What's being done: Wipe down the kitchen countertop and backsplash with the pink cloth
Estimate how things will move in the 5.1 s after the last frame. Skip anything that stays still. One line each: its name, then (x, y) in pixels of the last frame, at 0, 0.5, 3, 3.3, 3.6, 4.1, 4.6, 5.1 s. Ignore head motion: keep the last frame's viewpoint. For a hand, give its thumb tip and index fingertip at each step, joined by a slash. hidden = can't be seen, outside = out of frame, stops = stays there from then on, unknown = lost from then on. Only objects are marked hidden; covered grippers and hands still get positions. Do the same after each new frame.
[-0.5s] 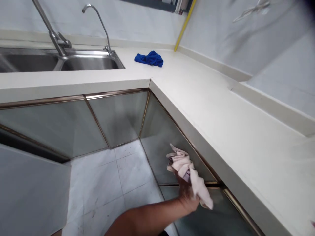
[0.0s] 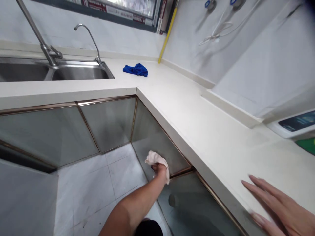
pink cloth: hidden (183, 168) outside (259, 206) (197, 144) outside hidden outside

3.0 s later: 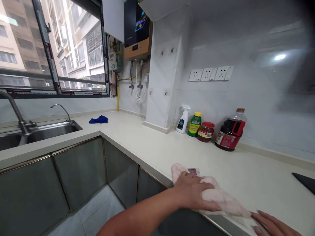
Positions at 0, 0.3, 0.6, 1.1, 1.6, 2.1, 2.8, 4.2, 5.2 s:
pink cloth: (209, 190) (160, 166) (137, 152) (189, 191) (223, 207) (187, 191) outside outside (189, 177)
left hand: (223, 213)/(215, 188) (160, 179)/(160, 159) (135, 159)/(136, 147) (187, 210)/(190, 182) (220, 225)/(229, 206) (171, 155)/(170, 153) (171, 157)/(167, 154) (170, 157)/(168, 154) (170, 153)/(168, 154)

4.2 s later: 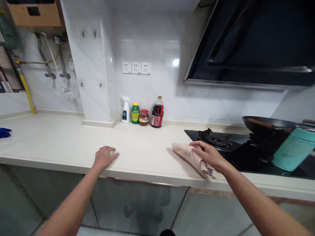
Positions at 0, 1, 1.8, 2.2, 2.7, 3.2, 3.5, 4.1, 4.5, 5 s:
pink cloth: (193, 158) (133, 164) (209, 169) (144, 168) (191, 175) (240, 160) (204, 160) (194, 162) (189, 147) (153, 134)
right hand: (194, 148)/(190, 145) (125, 171)/(121, 162) (213, 172)/(212, 168) (140, 179)/(139, 171) (192, 185)/(197, 178) (237, 160)/(241, 156) (200, 159)/(197, 155) (198, 166)/(194, 161) (187, 148)/(189, 144) (150, 135)/(152, 132)

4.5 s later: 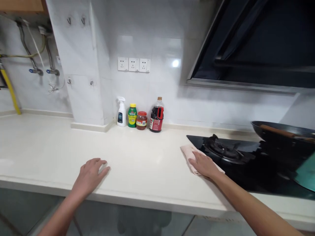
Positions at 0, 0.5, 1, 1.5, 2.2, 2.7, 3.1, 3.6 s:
pink cloth: (194, 158) (151, 140) (114, 137) (135, 139) (167, 143) (102, 164) (137, 153) (186, 147)
left hand: (106, 168)/(106, 164) (108, 171)/(108, 166) (106, 169)/(107, 164) (100, 164)/(99, 155) (104, 167)/(105, 161) (99, 163)/(100, 156) (101, 164)/(103, 161) (102, 162)/(102, 166)
right hand: (191, 159)/(193, 153) (148, 142)/(151, 137) (109, 140)/(113, 135) unknown

